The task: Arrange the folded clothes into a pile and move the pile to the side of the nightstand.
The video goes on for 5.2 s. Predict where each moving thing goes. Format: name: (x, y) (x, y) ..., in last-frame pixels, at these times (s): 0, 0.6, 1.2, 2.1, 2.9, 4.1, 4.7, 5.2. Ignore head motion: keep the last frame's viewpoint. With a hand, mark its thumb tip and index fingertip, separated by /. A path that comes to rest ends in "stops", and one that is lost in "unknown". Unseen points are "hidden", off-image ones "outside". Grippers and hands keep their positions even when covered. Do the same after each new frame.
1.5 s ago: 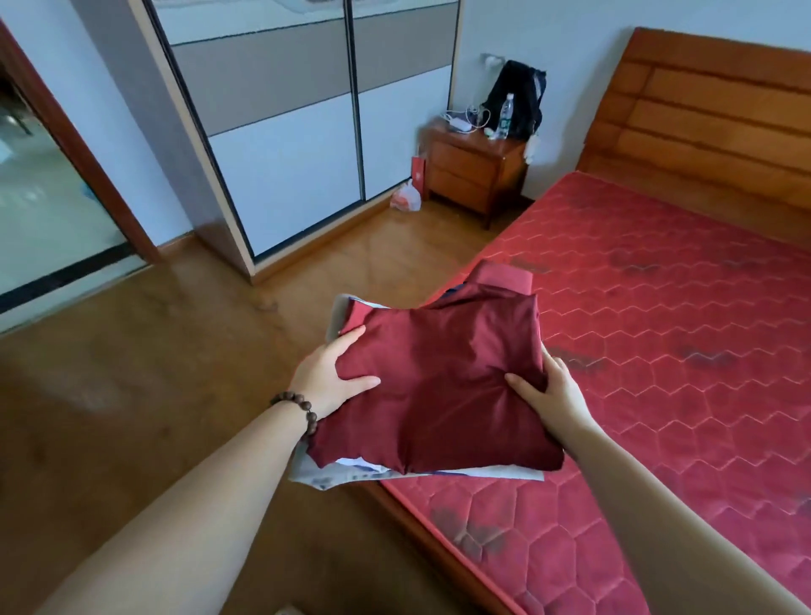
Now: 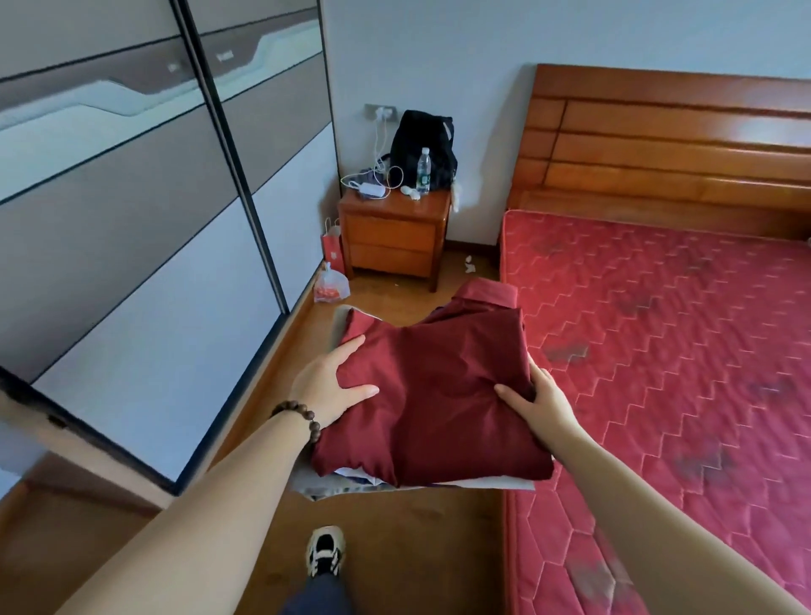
pile of folded clothes with a maroon shirt on top: (431, 396) (419, 248) (485, 193) (527, 184) (540, 218) stops
left hand: (378, 388)/(365, 334) (389, 233)/(391, 206) (461, 182)/(462, 163) (508, 179)/(506, 168) (522, 215)/(516, 206) (536, 220)/(531, 211) (525, 244)/(531, 221) (524, 242)/(523, 217)
right hand: (493, 384)/(512, 346) (459, 251)/(482, 235) (514, 196)/(532, 187) (551, 185)/(563, 179) (559, 219)/(565, 209) (544, 216)/(546, 209) (549, 243)/(544, 225) (550, 239)/(551, 216)

